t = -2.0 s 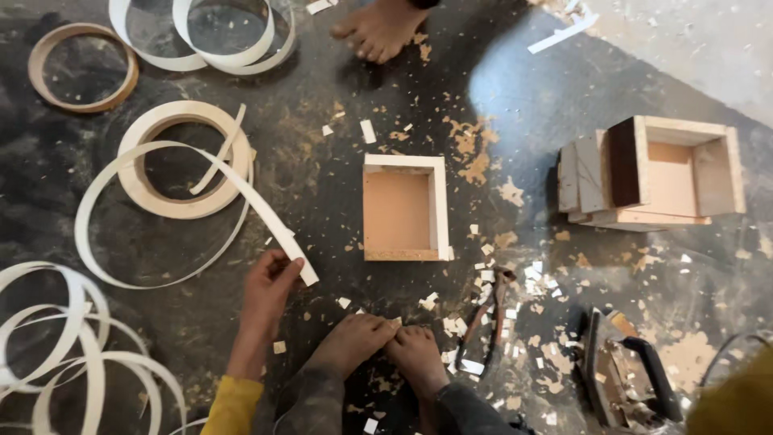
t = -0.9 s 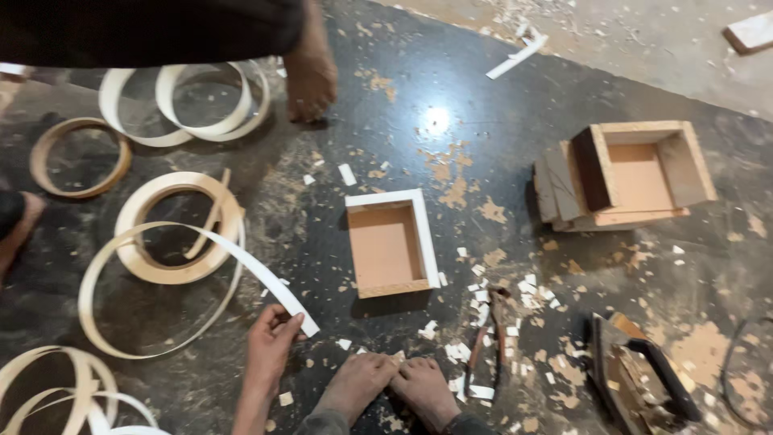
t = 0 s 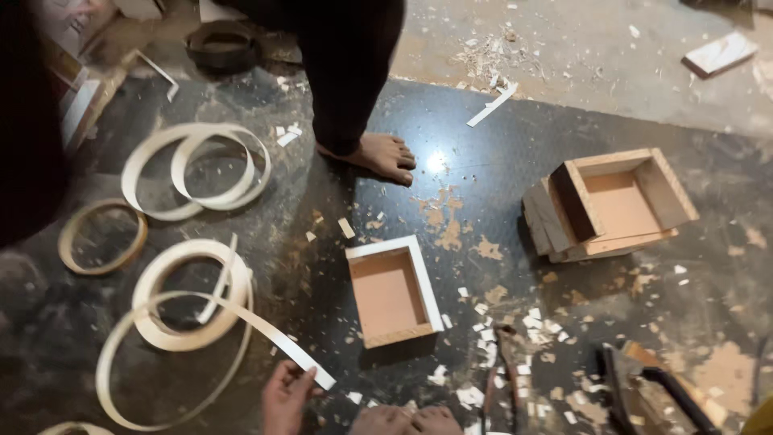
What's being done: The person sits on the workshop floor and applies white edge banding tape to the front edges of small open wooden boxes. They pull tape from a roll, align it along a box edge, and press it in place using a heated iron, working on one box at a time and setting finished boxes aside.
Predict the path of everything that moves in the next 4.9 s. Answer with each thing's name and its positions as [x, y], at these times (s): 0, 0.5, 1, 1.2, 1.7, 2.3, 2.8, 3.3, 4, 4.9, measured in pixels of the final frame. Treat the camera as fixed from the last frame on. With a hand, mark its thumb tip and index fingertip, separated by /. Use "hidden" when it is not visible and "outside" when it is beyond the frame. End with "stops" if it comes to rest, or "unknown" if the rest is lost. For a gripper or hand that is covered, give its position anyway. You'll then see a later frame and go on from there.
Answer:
white edge banding strip: [211, 298] [214, 301] [217, 310] [219, 317] [230, 306] [229, 307] [226, 307] [226, 304] [241, 339] [242, 357]
left hand: [313, 370]/[311, 365] [316, 369]/[315, 366] [323, 374]/[322, 371] [328, 374]/[324, 373] [336, 376]/[335, 373] [339, 382]/[337, 379] [338, 381]/[337, 375] [345, 372]/[344, 372] [390, 342]/[397, 340] [399, 367]/[398, 351]
right hand: [400, 428]/[394, 420] outside/[403, 427] [412, 433]/[411, 422] [407, 434]/[407, 425] outside/[400, 422] outside/[404, 429] outside/[405, 428] [406, 429]/[395, 413] [422, 348]/[414, 327] [420, 367]/[412, 344]

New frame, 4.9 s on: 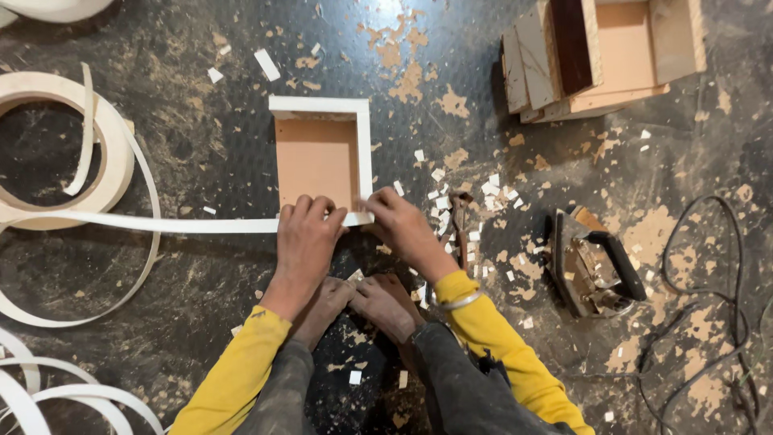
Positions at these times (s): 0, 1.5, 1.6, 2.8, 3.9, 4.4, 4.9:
white edge banding strip: [145, 224] [147, 232] [144, 232] [127, 227] [124, 235] [112, 233] [114, 228]
electric iron with black handle: [594, 266] [591, 261] [594, 262] [399, 228] [336, 222] [365, 222] [340, 220]
left hand: [344, 230]/[343, 213] [354, 223]/[349, 211] [352, 222]/[348, 212] [337, 226]/[331, 210] [271, 235]/[263, 219] stops
right hand: [367, 229]/[359, 206] [586, 259]/[616, 235] [605, 256]/[640, 249] [392, 228]/[407, 209] [302, 221]/[332, 208] [342, 222]/[356, 191] [315, 224]/[340, 208]

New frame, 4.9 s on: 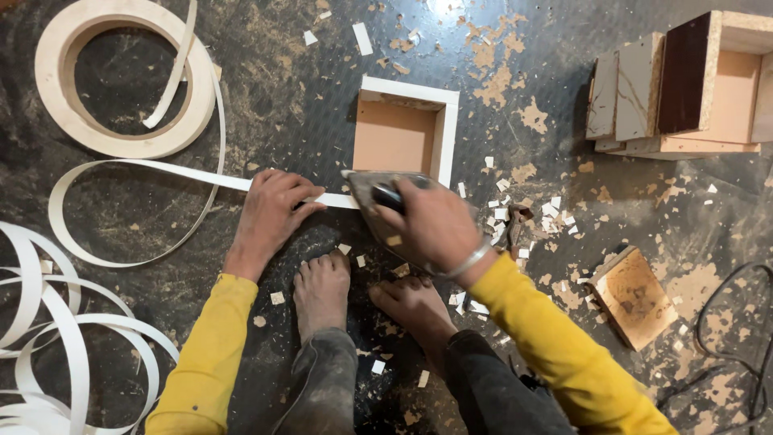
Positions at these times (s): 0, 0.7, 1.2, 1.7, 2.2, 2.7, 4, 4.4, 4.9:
white edge banding strip: [181, 172] [188, 169] [225, 175] [202, 171] [228, 171] [247, 162] [228, 169] [203, 185] [199, 210]
electric iron with black handle: [401, 210] [458, 227] [367, 206] [587, 281] [649, 328] stops
left hand: [321, 207]/[318, 191] [324, 208]/[320, 193] [313, 212]/[306, 194] [317, 212]/[312, 194] [334, 207]/[334, 183] [369, 167]/[364, 154] [340, 172]/[333, 167] [345, 204]/[335, 200] [352, 204]/[343, 196]
right hand: [378, 210]/[402, 198] [448, 225]/[461, 209] [346, 215]/[368, 196] [395, 308]/[383, 270] [395, 297]/[385, 274] [381, 181]/[395, 147] [410, 180]/[432, 151] [374, 230]/[358, 201] [375, 249]/[359, 212]

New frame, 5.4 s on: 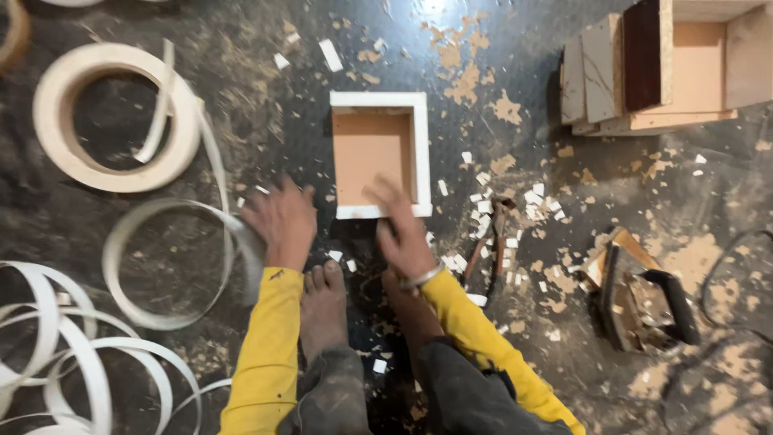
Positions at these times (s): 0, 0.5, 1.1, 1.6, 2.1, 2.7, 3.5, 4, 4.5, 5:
white edge banding strip: [127, 224] [127, 224] [127, 224] [127, 224] [127, 224] [127, 224] [127, 224] [127, 224] [127, 224] [159, 224]
small open chipboard box with dark brown side: [697, 54] [697, 54] [697, 54] [697, 54] [697, 54] [436, 90] [369, 168] [369, 167] [370, 159] [369, 166]
left hand: [315, 185]/[296, 176] [359, 155]/[354, 172] [364, 154]/[358, 173] [266, 173]/[294, 180] [283, 209]/[300, 215] [297, 219]/[306, 212] [301, 156]/[287, 126] [264, 170]/[254, 143] [211, 269]/[186, 257] [351, 241]/[349, 237]
right hand: [384, 224]/[365, 186] [391, 172]/[410, 134] [410, 160]/[441, 131] [356, 283]/[355, 273] [417, 153]/[424, 115] [476, 171]/[466, 158] [434, 154]/[449, 117] [448, 155]/[456, 125] [397, 225]/[393, 188] [378, 239]/[374, 221]

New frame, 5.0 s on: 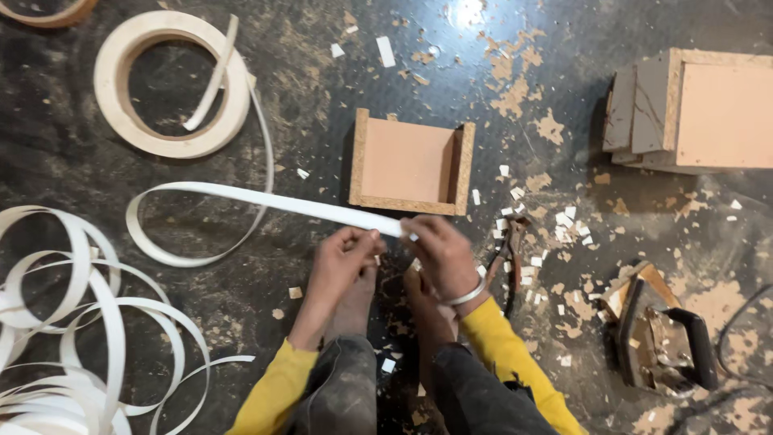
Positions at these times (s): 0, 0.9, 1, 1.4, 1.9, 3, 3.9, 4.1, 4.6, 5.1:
white edge banding strip: [223, 191] [291, 201] [292, 202] [287, 216] [287, 219] [286, 216] [277, 218] [276, 216] [270, 216] [264, 216]
electric iron with black handle: [662, 341] [662, 341] [662, 341] [662, 341] [662, 341] [616, 314] [488, 226] [477, 223] [442, 218] [427, 214]
left hand: [379, 238]/[375, 233] [426, 223]/[427, 213] [427, 222]/[427, 211] [435, 223]/[435, 209] [435, 225]/[436, 209] [433, 220]/[439, 209] [431, 221]/[428, 207] [400, 222]/[400, 206] [381, 224]/[379, 207] [370, 226]/[366, 210]
right hand: [406, 240]/[404, 221] [457, 225]/[462, 207] [457, 224]/[464, 207] [462, 222]/[466, 206] [525, 242]/[555, 218] [587, 289]/[591, 274] [491, 225]/[510, 218] [481, 224]/[503, 218] [441, 218]/[463, 214] [432, 218]/[448, 203]

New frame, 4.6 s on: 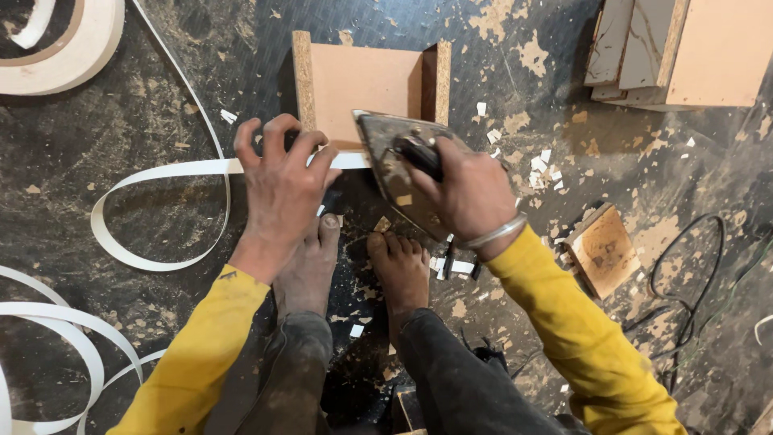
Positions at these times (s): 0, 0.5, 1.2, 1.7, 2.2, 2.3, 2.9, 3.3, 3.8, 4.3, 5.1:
white edge banding strip: [187, 168] [179, 169] [165, 171] [107, 180] [128, 154] [138, 168] [151, 171] [136, 198] [133, 196] [130, 195] [172, 170]
electric iron with black handle: [413, 168] [395, 163] [397, 163] [325, 163] [412, 164] [412, 163] [379, 164] [308, 156] [437, 160] [381, 153] [497, 188]
left hand: [336, 172]/[332, 152] [322, 176]/[316, 156] [308, 177]/[299, 158] [241, 167]/[233, 158] [270, 157]/[263, 145] [284, 159]/[278, 152] [302, 159]/[281, 155] [259, 163]/[235, 159] [273, 168]/[233, 166] [262, 175]/[234, 166] [294, 168]/[283, 126]
right hand: [409, 165]/[433, 159] [399, 166]/[416, 146] [402, 171]/[423, 153] [316, 174]/[338, 148] [416, 163]/[438, 152] [419, 165]/[441, 153] [382, 168]/[403, 151] [284, 171]/[312, 144] [442, 162]/[451, 134] [370, 183]/[376, 146] [502, 217]/[510, 182]

